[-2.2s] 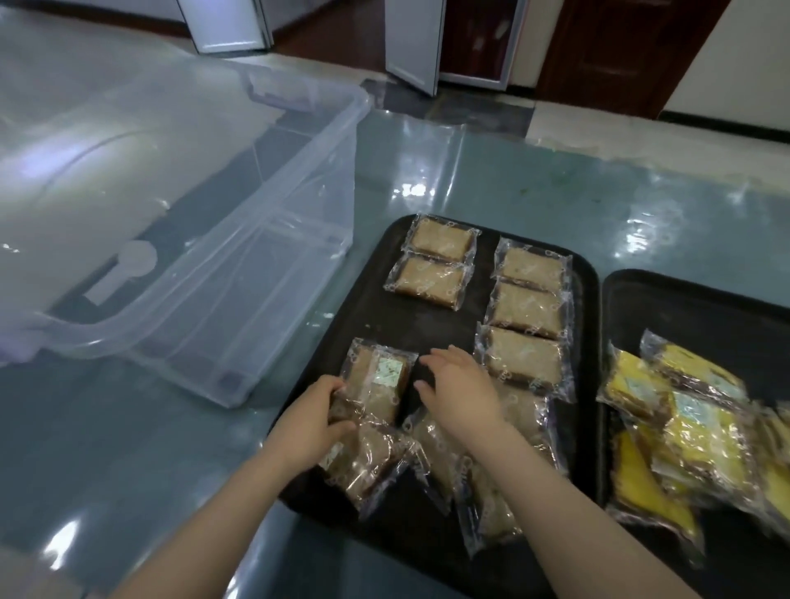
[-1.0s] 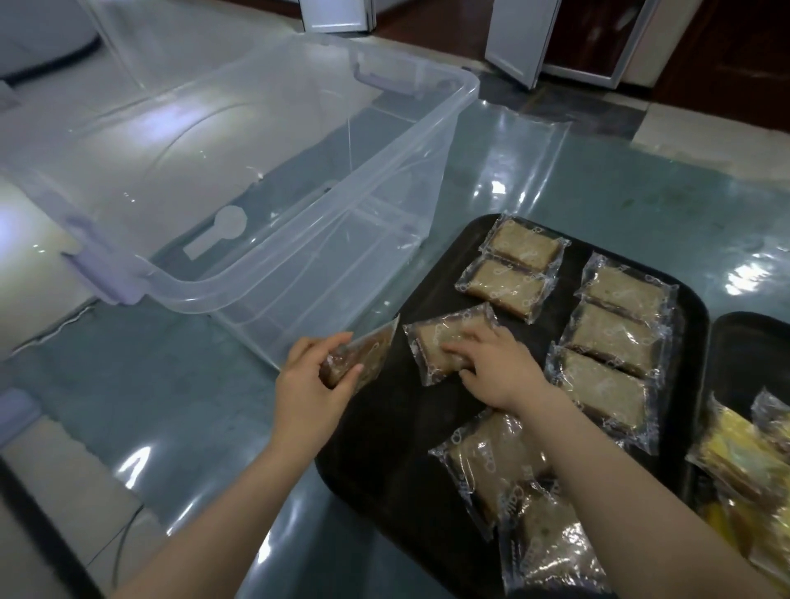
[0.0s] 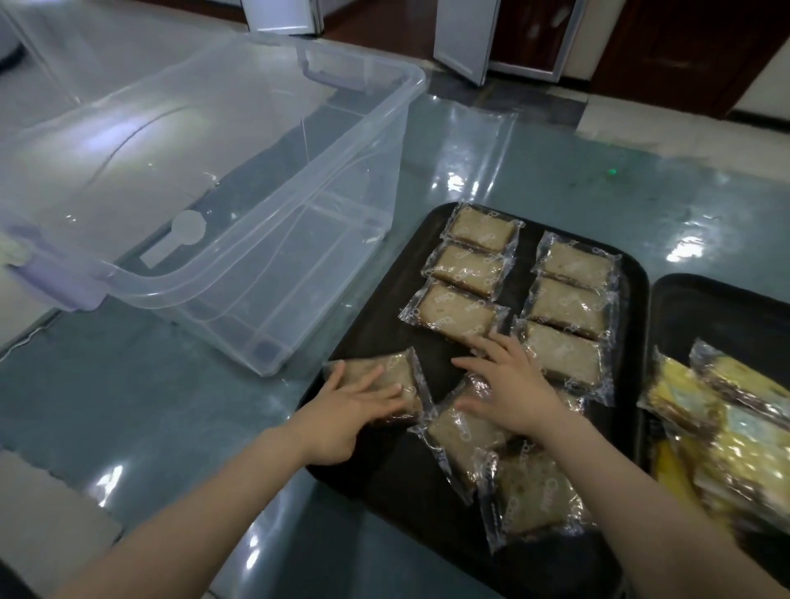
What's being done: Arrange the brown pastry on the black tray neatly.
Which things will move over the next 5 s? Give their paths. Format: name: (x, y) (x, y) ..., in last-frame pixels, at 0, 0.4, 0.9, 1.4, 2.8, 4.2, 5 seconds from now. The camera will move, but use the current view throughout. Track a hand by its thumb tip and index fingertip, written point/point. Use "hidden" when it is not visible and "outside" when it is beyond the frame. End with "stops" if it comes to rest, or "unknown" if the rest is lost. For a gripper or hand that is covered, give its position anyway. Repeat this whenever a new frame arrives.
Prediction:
wrapped brown pastry: (378, 385) (427, 370) (417, 367) stops
wrapped brown pastry: (467, 431) (494, 438) (454, 390) (379, 436) (371, 438) (371, 442) (382, 454)
wrapped brown pastry: (538, 492) (538, 492) (538, 492) (538, 492) (538, 492) (497, 504) (505, 522)
wrapped brown pastry: (537, 407) (537, 407) (537, 407) (537, 407) (537, 407) (537, 407) (542, 431)
left hand: (348, 422)/(413, 396) (391, 390)/(449, 387) (362, 405)/(379, 349) (319, 421)/(343, 380) (311, 435)/(324, 448) (412, 463)/(414, 411) (443, 424)/(437, 367)
right hand: (453, 398)/(452, 358) (508, 421)/(504, 402) (488, 400)/(480, 375) (371, 480)/(378, 453) (399, 493)/(382, 479) (472, 528)/(458, 475) (508, 479)/(520, 418)

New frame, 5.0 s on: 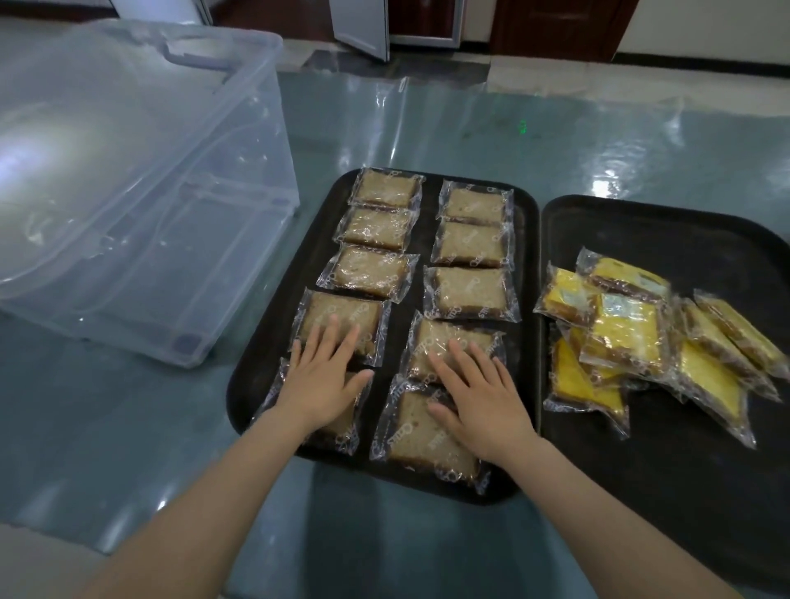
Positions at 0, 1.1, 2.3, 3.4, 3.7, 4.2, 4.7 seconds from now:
left hand: (369, 368)/(355, 320) (364, 372)/(361, 323) (367, 333)/(360, 302) (380, 309)/(372, 273) (377, 308)/(368, 275) (406, 252)/(390, 217) (409, 261)/(401, 225)
right hand: (430, 398)/(434, 345) (433, 373)/(433, 329) (433, 323)/(438, 287) (449, 318)/(448, 290) (450, 308)/(452, 280) (462, 262)/(471, 236) (457, 265)/(467, 241)

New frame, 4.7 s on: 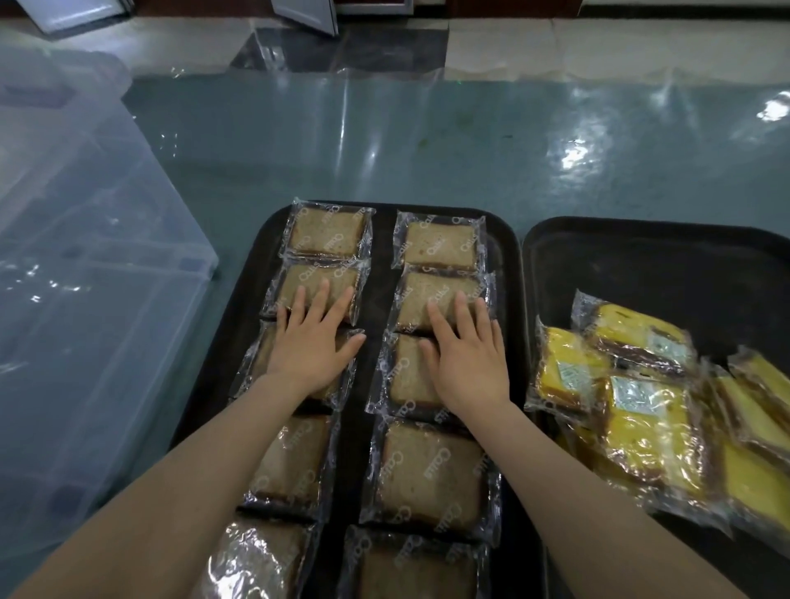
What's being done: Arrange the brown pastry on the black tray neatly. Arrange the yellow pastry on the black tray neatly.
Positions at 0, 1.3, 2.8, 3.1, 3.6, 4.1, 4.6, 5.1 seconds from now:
wrapped brown pastry: (288, 461) (275, 449) (263, 440) stops
wrapped brown pastry: (432, 474) (415, 466) (419, 376) stops
wrapped yellow pastry: (765, 383) (765, 383) (765, 383) (765, 383) (771, 382) (730, 292) (766, 272) (779, 269)
wrapped yellow pastry: (636, 333) (636, 333) (636, 333) (636, 333) (636, 333) (636, 333) (652, 336) (653, 304)
left hand: (361, 332)/(347, 283) (306, 454)/(274, 387) outside/(283, 500) (459, 568)/(425, 444) (691, 453)/(641, 367) (680, 339)/(650, 280) (668, 357)/(616, 297) (632, 330)/(628, 290)
right hand: (423, 335)/(433, 297) (401, 463)/(414, 399) outside/(500, 520) (635, 540)/(675, 463) (789, 430)/(787, 390) (756, 330)/(727, 289) (717, 308)/(706, 272) (689, 304)/(670, 284)

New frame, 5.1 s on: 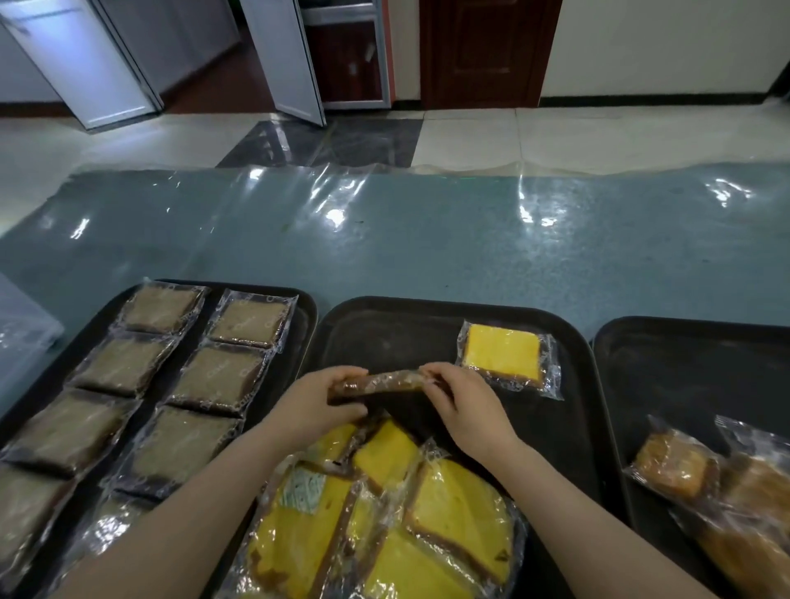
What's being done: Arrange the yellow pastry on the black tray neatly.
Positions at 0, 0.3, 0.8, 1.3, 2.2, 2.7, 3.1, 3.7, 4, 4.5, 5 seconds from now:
wrapped yellow pastry: (383, 384) (391, 357) (391, 348) (391, 338) stops
wrapped yellow pastry: (462, 513) (462, 513) (462, 513) (462, 513) (450, 501) (515, 451) (509, 421) stops
wrapped yellow pastry: (413, 573) (413, 573) (413, 573) (413, 573) (413, 573) (413, 573) (413, 573) (431, 555) outside outside outside
wrapped yellow pastry: (386, 455) (386, 455) (386, 455) (386, 455) (386, 455) (386, 455) (386, 455) (386, 455) (386, 455) (401, 480) (502, 517)
wrapped yellow pastry: (296, 529) (296, 529) (296, 529) (296, 529) (316, 531) (302, 554) stops
left hand: (365, 410)/(371, 370) (344, 353)/(341, 348) (359, 363)/(350, 330) (353, 354)/(353, 323) (359, 502)/(353, 437) (359, 526)/(349, 451) (357, 524)/(349, 451) (359, 542)/(347, 464) (350, 580)/(348, 497) (396, 573)/(400, 493) (415, 584)/(423, 501)
right hand: (423, 385)/(417, 364) (430, 358)/(431, 344) (419, 364)/(421, 342) (409, 382)/(400, 346) (432, 552)/(446, 436) (499, 501)/(487, 446) (472, 470)/(478, 415) (418, 595)/(445, 478) outside/(485, 554) outside/(509, 590) outside/(494, 531)

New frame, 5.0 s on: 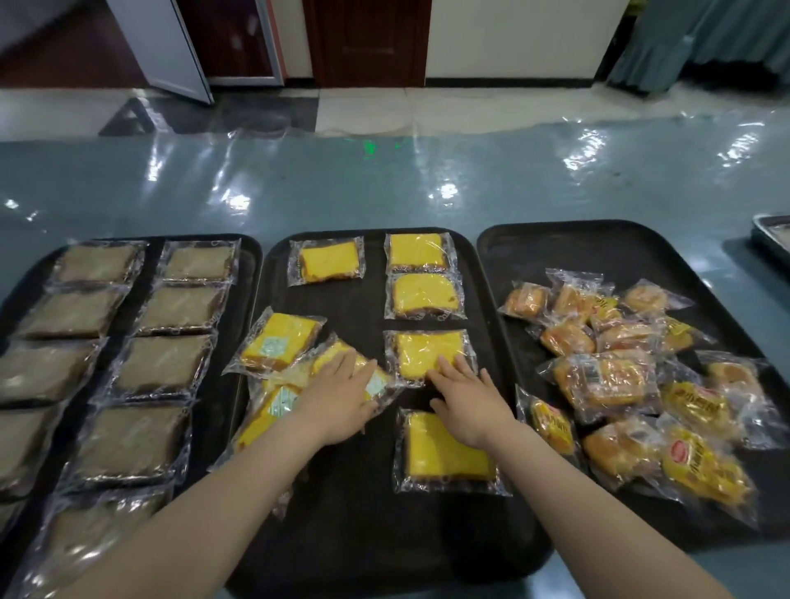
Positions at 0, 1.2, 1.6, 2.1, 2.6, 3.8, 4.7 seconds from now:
wrapped yellow pastry: (447, 448) (434, 412) stops
wrapped yellow pastry: (349, 371) (341, 394) (363, 442) (436, 482) (435, 501) (456, 497) (456, 497)
wrapped yellow pastry: (279, 341) (279, 341) (279, 341) (279, 341) (279, 341) (283, 341) (317, 309)
left hand: (379, 397)/(376, 351) (313, 418)/(332, 386) (357, 410)/(351, 415) (390, 486)/(388, 449) (377, 477)/(378, 446) (242, 384)/(257, 346) (284, 329)/(261, 306)
right hand: (433, 394)/(426, 362) (419, 447)/(415, 396) (391, 427)/(388, 387) (473, 477)/(487, 447) (431, 495)/(436, 435) (335, 353)/(308, 325) (340, 314)/(348, 284)

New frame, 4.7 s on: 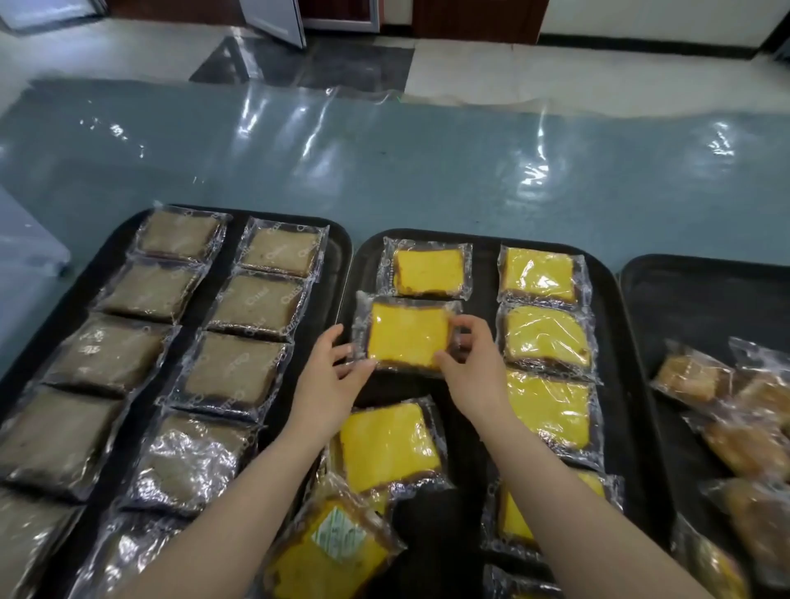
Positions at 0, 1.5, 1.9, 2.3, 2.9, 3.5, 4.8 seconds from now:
wrapped yellow pastry: (407, 335) (428, 331) stops
wrapped yellow pastry: (388, 446) (411, 397) (414, 404) stops
wrapped yellow pastry: (364, 497) (372, 484) (374, 493) (367, 498) (388, 500) (391, 537) (395, 520)
wrapped yellow pastry: (328, 553) (328, 553) (328, 553) outside outside outside outside
left hand: (369, 360)/(345, 323) (352, 526)/(353, 467) (365, 553)/(353, 487) outside/(334, 519) outside/(315, 541) outside outside/(344, 515)
right hand: (436, 349)/(452, 314) (414, 435)/(417, 383) (384, 528)/(400, 455) (405, 517)/(382, 477) (382, 565)/(387, 513) outside (372, 554)/(379, 487)

